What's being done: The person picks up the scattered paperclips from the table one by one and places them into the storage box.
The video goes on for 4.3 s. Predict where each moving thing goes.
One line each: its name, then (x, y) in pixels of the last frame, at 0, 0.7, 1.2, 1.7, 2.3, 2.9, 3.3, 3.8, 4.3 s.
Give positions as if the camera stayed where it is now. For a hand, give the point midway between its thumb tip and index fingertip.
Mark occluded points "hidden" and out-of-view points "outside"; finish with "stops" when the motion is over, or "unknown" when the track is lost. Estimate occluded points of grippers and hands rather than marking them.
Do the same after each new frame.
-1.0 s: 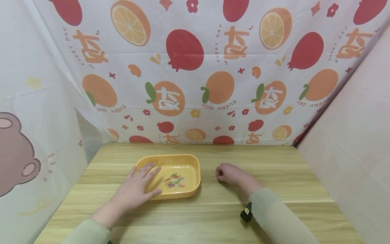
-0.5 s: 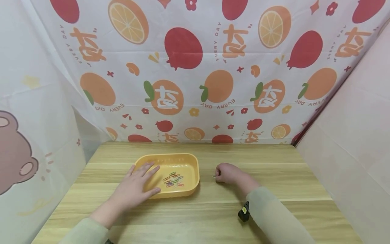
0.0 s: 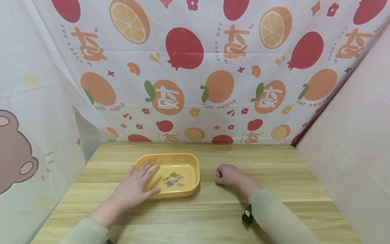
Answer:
small pale paperclip: (216, 177) (215, 177) (215, 177) (215, 177) (217, 173) (218, 167) (212, 163) (193, 162) (174, 167)
right hand: (208, 180) (207, 180) (205, 178) (205, 179) (208, 174) (209, 168) (202, 164) (182, 163) (164, 169)

